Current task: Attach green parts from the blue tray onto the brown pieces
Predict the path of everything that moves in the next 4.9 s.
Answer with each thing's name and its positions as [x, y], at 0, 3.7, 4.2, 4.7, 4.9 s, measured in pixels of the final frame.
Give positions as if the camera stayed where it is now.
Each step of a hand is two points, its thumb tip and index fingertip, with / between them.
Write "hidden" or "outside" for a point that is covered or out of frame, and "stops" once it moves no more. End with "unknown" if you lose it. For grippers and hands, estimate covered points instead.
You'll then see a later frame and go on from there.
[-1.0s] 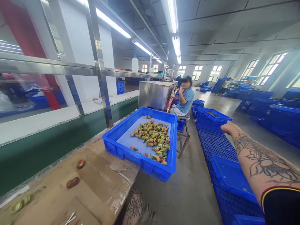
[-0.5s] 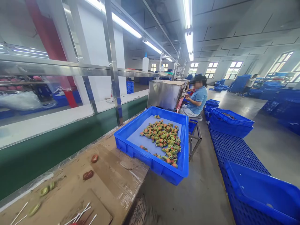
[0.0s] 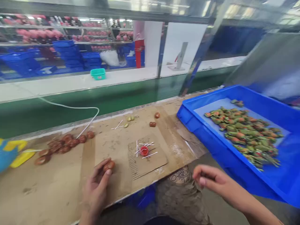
brown hollow piece: [110, 166] hidden hidden [130, 164] [133, 163]
white cotton swab: hidden hidden [147, 144] [147, 144] [147, 150]
right hand: [192, 174]/[191, 176] [131, 150]/[128, 150] [148, 144]/[147, 145] [151, 143]/[148, 145] [147, 148]/[146, 150]

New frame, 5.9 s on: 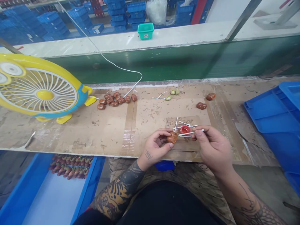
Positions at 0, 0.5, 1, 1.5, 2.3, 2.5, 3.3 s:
white cotton swab: [191, 133] [192, 128] [186, 135] [193, 129] [185, 135] [186, 134] [192, 129]
left hand: [174, 145]/[170, 137] [172, 141]/[170, 133] [173, 142]/[172, 133] [170, 137]/[171, 130] [179, 146]/[174, 133] [179, 146]/[175, 132] [174, 140]/[171, 132]
right hand: [196, 129]/[192, 130] [195, 127]/[193, 127] [189, 133]/[185, 134] [195, 127]/[192, 127] [189, 133]/[186, 134] [190, 132]/[186, 132] [197, 127]/[194, 128]

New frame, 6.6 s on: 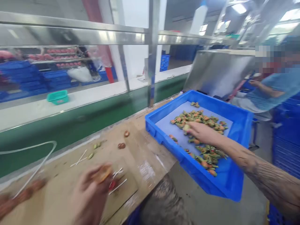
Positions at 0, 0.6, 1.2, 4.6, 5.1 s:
brown hollow piece: [103, 173] [117, 220] outside hidden hidden
white cotton swab: hidden hidden hidden [124, 179] [110, 188]
green and orange toy figure: [187, 128] [139, 219] [133, 222] hidden hidden
brown hollow piece: [38, 184] [38, 184] [38, 184] [38, 184] [36, 190]
left hand: [111, 178]/[108, 166] outside/[120, 199] outside/[122, 210] unknown
right hand: [188, 130]/[190, 133] outside/[134, 206] outside/[130, 206] [119, 183]/[124, 173] [106, 193]/[108, 194]

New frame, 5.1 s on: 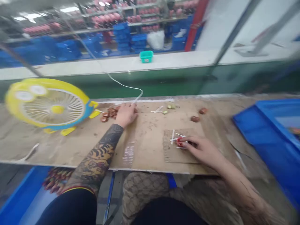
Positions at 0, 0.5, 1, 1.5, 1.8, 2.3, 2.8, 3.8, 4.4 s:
white cotton swab: [186, 142] [192, 141] [190, 142] [188, 149] [186, 151] [190, 147] [195, 140] [190, 141] [190, 145]
brown hollow piece: [136, 111] [151, 120] [162, 139] [174, 147] [175, 150] [173, 151] [172, 147] [172, 144] [173, 147]
left hand: [138, 114]/[139, 108] [153, 124]/[151, 118] [164, 145]/[162, 136] [177, 155]/[175, 142] [178, 158]/[177, 145] [175, 159]/[175, 146] [175, 153]/[171, 146] [173, 146]/[171, 140] [170, 143]/[171, 140]
right hand: [184, 144]/[180, 145] [195, 140]/[191, 141] [193, 140]/[190, 142] [194, 146]/[190, 148] [190, 147]/[187, 152] [194, 144]/[191, 147] [198, 139]/[195, 141] [192, 141]/[190, 142] [193, 143]/[190, 144]

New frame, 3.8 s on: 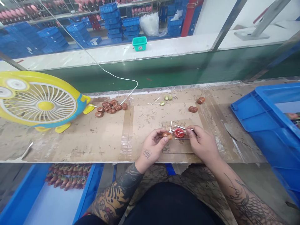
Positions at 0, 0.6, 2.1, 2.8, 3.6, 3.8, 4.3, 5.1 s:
brown hollow piece: [167, 135] [168, 138] [170, 136] [171, 137] [164, 128] [162, 125] [184, 136] [252, 150]
green and orange toy figure: hidden hidden hidden hidden hidden hidden outside [288, 165]
left hand: [169, 138]/[167, 132] [166, 134]/[167, 131] [174, 142]/[170, 131] [172, 138]/[175, 132] unknown
right hand: [188, 130]/[186, 131] [189, 132]/[186, 134] [191, 129]/[188, 131] [188, 133]/[185, 135] [295, 122]/[289, 114] outside outside/[292, 144] [275, 170]/[271, 150]

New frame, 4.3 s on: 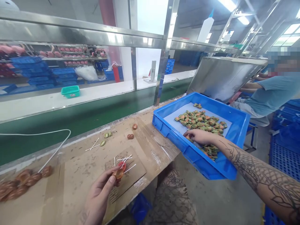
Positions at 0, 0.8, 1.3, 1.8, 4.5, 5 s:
white cotton swab: hidden hidden hidden hidden [128, 162] [117, 168]
brown hollow piece: [119, 174] [145, 164] [140, 175] [148, 171] hidden hidden
green and orange toy figure: [188, 136] [158, 164] [152, 173] [158, 170] hidden hidden
brown hollow piece: [47, 171] [47, 171] [47, 171] [47, 171] [47, 174] [66, 182]
left hand: [116, 173]/[118, 168] [149, 176]/[142, 158] [147, 188]/[138, 168] [151, 180]/[144, 164] [53, 176]/[48, 170] unknown
right hand: [190, 138]/[185, 136] [156, 172]/[152, 158] [152, 174]/[141, 166] [157, 171]/[145, 164] [124, 163]/[126, 161] [118, 170]/[116, 171]

